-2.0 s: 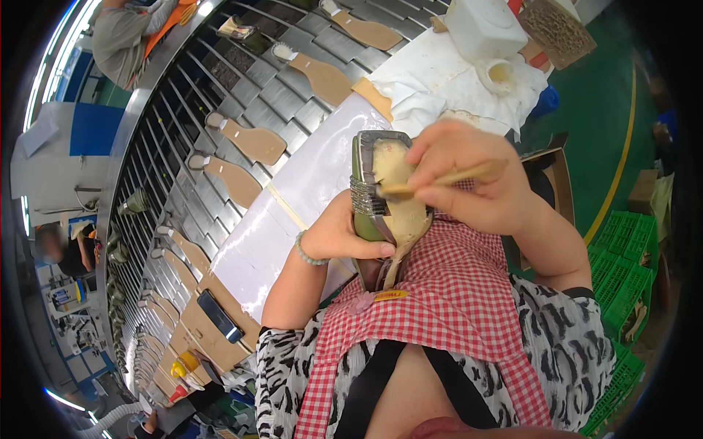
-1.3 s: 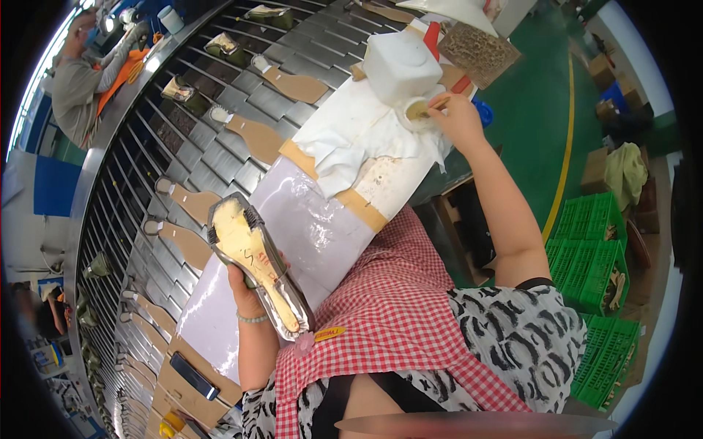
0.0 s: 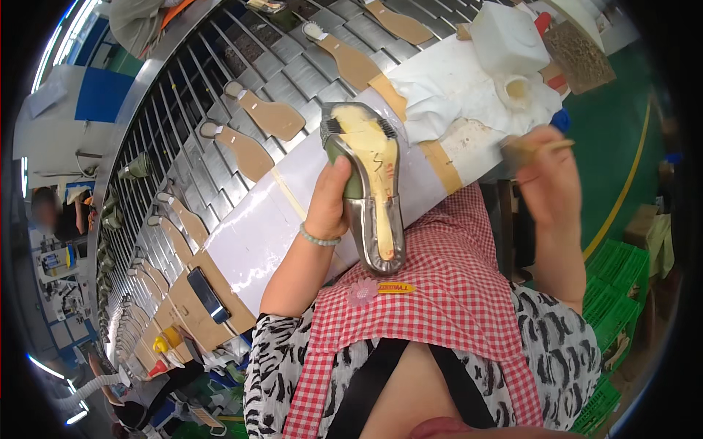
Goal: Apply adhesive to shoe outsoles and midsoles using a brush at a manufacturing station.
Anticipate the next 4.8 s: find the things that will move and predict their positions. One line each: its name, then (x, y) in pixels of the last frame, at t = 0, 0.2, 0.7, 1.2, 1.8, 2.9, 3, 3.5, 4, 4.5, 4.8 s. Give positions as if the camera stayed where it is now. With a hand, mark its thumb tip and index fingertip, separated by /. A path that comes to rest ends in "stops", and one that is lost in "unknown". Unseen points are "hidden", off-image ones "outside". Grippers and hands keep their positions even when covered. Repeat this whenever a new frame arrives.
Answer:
wooden glue brush: (535, 149) (446, 213) (432, 210) (428, 230) (474, 185) (410, 181) (410, 181) (420, 178) (408, 190) (487, 160) (482, 158)
silver shoe on green last: (368, 184) (370, 190) (364, 181) (365, 187) (310, 159) (349, 218) (350, 218) (349, 218) (347, 214) (281, 185) (284, 184)
left hand: (334, 156)/(367, 148) (353, 166)/(366, 150) (352, 164)/(360, 147) (354, 170)/(362, 152) (292, 172)/(304, 142) (376, 243)/(330, 192) (376, 243)/(330, 191) (381, 242)/(341, 194) (375, 237)/(328, 189) (218, 192)/(274, 142) (218, 186)/(278, 135)
right hand: (541, 150)/(529, 138) (437, 223)/(433, 209) (419, 220)/(415, 209) (416, 242)/(414, 233) (462, 194)/(459, 176) (399, 188)/(397, 181) (399, 188)/(397, 180) (409, 180)/(409, 173) (396, 199)/(393, 189) (494, 162)/(481, 147) (490, 161)/(481, 147)

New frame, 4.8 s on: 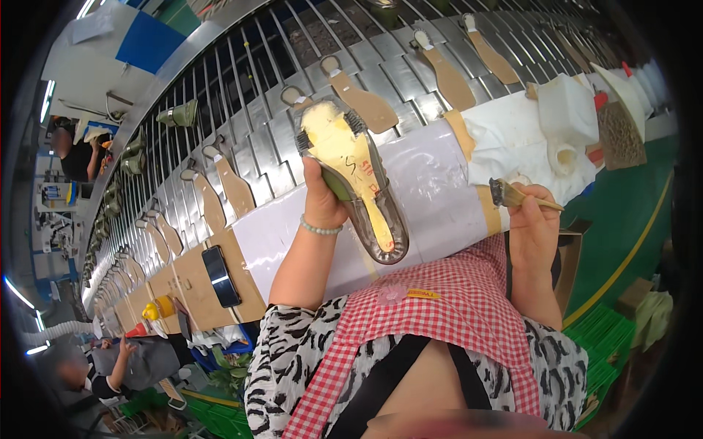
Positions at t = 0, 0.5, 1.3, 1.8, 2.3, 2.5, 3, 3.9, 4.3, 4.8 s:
wooden glue brush: (524, 199) (525, 198) (532, 191) (543, 198) (546, 214) (551, 220) (565, 238) (525, 189) (535, 169) (553, 235)
silver shoe on green last: (351, 179) (338, 146) (307, 15) (291, 21) (315, 38) stops
silver shoe on green last: (178, 114) (178, 114) (178, 114) (178, 114) (178, 114) (178, 114) (178, 114) (181, 143) (166, 146) (279, 296)
tan heeled outsole: (361, 102) (361, 102) (361, 102) (361, 102) (361, 102) (365, 92) (389, 72) (402, 124) stops
left hand: (290, 161)/(354, 134) (292, 112)/(334, 99) (286, 8)/(286, 2) (275, 17)/(270, 12) (347, 63)/(334, 68) (374, 90)/(347, 80) (377, 71)/(375, 62) (201, 134)/(208, 128) (215, 130)/(214, 132) (325, 190)/(330, 179)
right hand: (530, 203)/(525, 190) (532, 198)/(524, 189) (536, 187)/(533, 185) (548, 197)/(544, 193) (552, 215)/(549, 208) (556, 222)/(553, 214) (572, 240)/(571, 232) (531, 182)/(528, 170) (545, 164)/(538, 154) (557, 236)/(559, 233)

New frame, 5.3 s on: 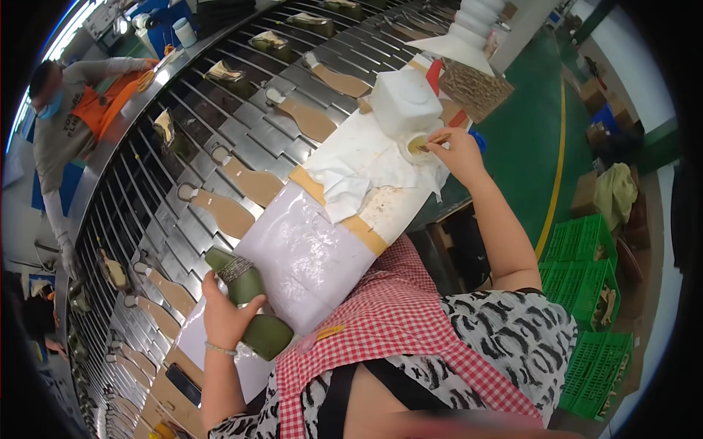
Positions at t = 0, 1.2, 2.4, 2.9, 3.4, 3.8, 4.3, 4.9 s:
wooden glue brush: (432, 144) (433, 148) (341, 285) (345, 271) (354, 225) (334, 222) (337, 242) (366, 217)
silver shoe on green last: (248, 303) (244, 262) (300, 282) (305, 282) (236, 261) (280, 261) (297, 263) (288, 263)
left hand: (257, 297)/(215, 270) (286, 270)/(240, 232) (306, 284)/(279, 265) (307, 278)/(285, 261) (262, 276)/(252, 237) (289, 301)/(297, 253) (313, 316)/(315, 260) (297, 312)/(298, 260)
right hand: (431, 148)/(434, 141) (435, 141)/(432, 145) (338, 293)/(329, 285) (338, 288)/(331, 281) (366, 222)/(352, 219) (334, 225)/(325, 216) (329, 258)/(321, 250) (364, 221)/(358, 210)

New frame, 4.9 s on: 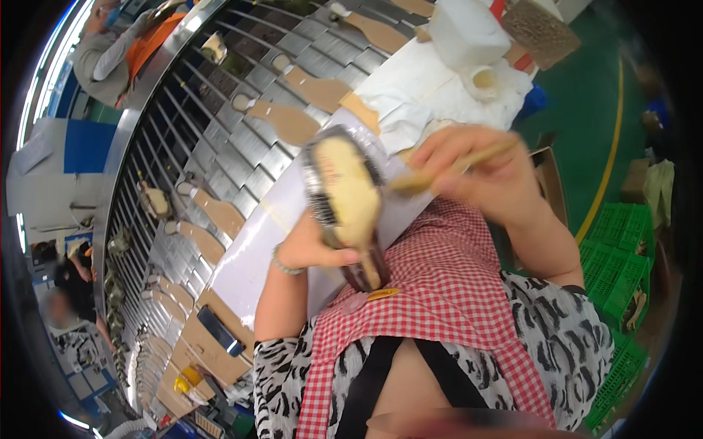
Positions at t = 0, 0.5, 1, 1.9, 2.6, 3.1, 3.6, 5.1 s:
wooden glue brush: (450, 168) (502, 86) (518, 93) (429, 218) (409, 248) (413, 241) (409, 255) (397, 204)
silver shoe on green last: (347, 204) (314, 217) (316, 215) (358, 207) (363, 211) (366, 213) (367, 215) (334, 247)
left hand: (352, 258)/(358, 195) (261, 217)/(320, 177) (262, 219)/(324, 182) (320, 191)/(354, 177) (338, 202)/(360, 187) (343, 204)/(363, 188) (344, 205)/(364, 190) (375, 271)/(305, 229)
right hand: (447, 173)/(442, 158) (503, 87)/(507, 83) (520, 88)/(517, 88) (428, 227)/(420, 215) (401, 256)/(394, 249) (402, 252)/(396, 244) (401, 265)/(397, 259) (387, 215)/(382, 207)

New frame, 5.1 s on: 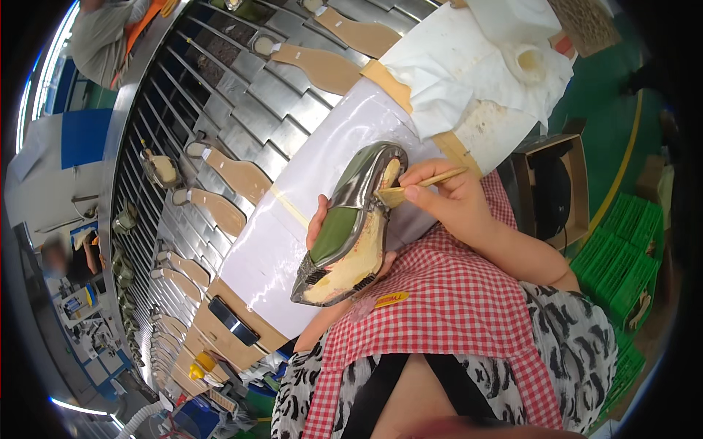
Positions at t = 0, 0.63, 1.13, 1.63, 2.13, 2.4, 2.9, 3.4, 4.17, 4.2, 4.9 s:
wooden glue brush: (422, 184) (422, 195) (472, 155) (488, 149) (472, 140) (497, 149) (590, 89) (552, 72) (553, 78) (553, 80) (478, 245)
silver shoe on green last: (351, 225) (352, 224) (305, 186) (167, 72) (197, 42) stops
silver shoe on green last: (160, 169) (160, 169) (160, 169) (160, 169) (161, 155) (158, 164) (186, 220) (296, 209) (308, 203) (309, 204) (384, 215)
left hand: (396, 254)/(320, 207) (396, 251)/(320, 208) (248, 218)/(264, 167) (152, 74)/(144, 66) (157, 143)/(126, 151) (156, 171)/(136, 179) (117, 246)/(128, 217) (308, 233)/(293, 202) (360, 230)/(293, 177) (364, 231)/(299, 177) (416, 227)/(352, 188)
right hand: (411, 196)/(405, 187) (410, 203)/(407, 197) (471, 156)/(467, 145) (490, 149)/(488, 141) (477, 139)/(473, 129) (503, 142)/(500, 136) (595, 94)/(596, 92) (550, 76)/(552, 72) (559, 75)/(552, 79) (559, 75)/(552, 80) (479, 249)/(474, 235)

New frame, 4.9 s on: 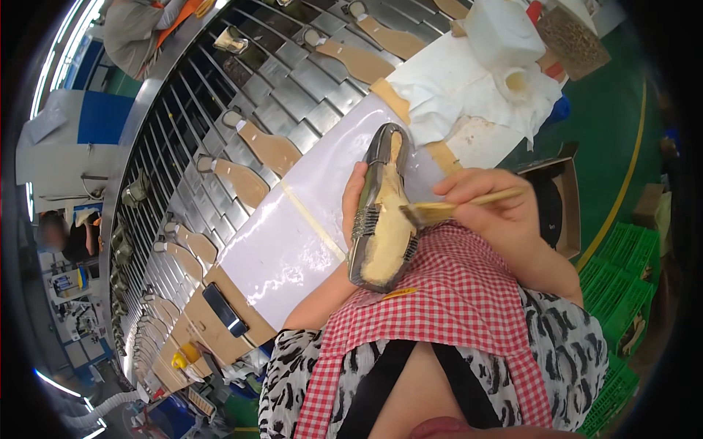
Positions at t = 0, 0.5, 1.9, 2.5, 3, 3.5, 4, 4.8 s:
wooden glue brush: (461, 204) (442, 225) (443, 195) (450, 190) (545, 100) (537, 95) (530, 98) (439, 228)
silver shoe on green last: (383, 209) (390, 213) (388, 200) (397, 206) (340, 202) (322, 206) (319, 208) (376, 203)
left hand: (411, 211)/(356, 168) (410, 215)/(363, 173) (394, 244)/(402, 189) (400, 251)/(412, 197) (326, 208)/(343, 180) (284, 203)/(331, 184) (279, 201)/(332, 182) (351, 176)/(374, 167)
right hand: (463, 209)/(457, 195) (433, 230)/(429, 220) (430, 204)/(427, 191) (439, 205)/(438, 195) (542, 96)/(545, 91) (533, 97)/(533, 94) (537, 93)/(535, 101) (429, 242)/(422, 232)

